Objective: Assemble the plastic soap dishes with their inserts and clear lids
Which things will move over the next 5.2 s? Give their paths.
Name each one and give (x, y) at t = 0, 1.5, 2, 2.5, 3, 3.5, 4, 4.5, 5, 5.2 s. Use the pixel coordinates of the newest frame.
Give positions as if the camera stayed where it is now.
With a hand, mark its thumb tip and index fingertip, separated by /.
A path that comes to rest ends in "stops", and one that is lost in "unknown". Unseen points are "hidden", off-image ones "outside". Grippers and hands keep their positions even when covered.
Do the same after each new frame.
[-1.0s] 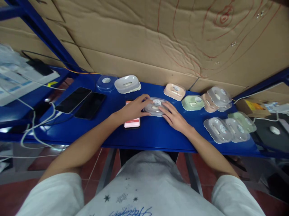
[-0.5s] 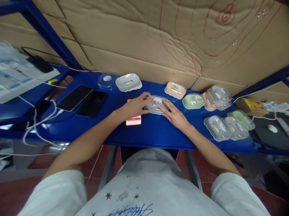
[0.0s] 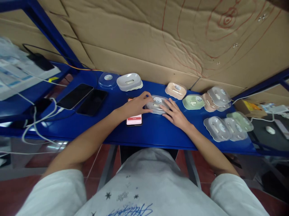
grey soap dish with clear lid: (157, 104) (190, 89) stops
grey slotted soap dish insert: (129, 81) (147, 87) (171, 100) (163, 105) (159, 107) (162, 105) stops
cream soap dish base: (131, 88) (148, 94) (156, 97) (162, 114) (158, 113) (161, 111) (162, 111) hidden hidden hidden
clear lid with round sticker: (108, 80) (108, 80) (108, 80) (108, 80) (108, 80) (114, 79) (157, 92) (164, 102) stops
left hand: (151, 111)/(153, 102) (140, 94)/(141, 90) (155, 112)/(159, 104) (156, 116)/(163, 108) (151, 103)/(150, 99) (124, 88)/(116, 79) (149, 95)/(150, 90) (157, 109)/(160, 104) (155, 110)/(158, 108) (155, 109)/(158, 106)
right hand: (164, 115)/(159, 105) (186, 98)/(199, 86) (172, 108)/(170, 103) (165, 114)/(161, 108) (162, 117)/(157, 112) (164, 114)/(166, 99) (165, 115)/(174, 94) (168, 115)/(168, 99) (168, 113)/(165, 103) (168, 112)/(166, 100)

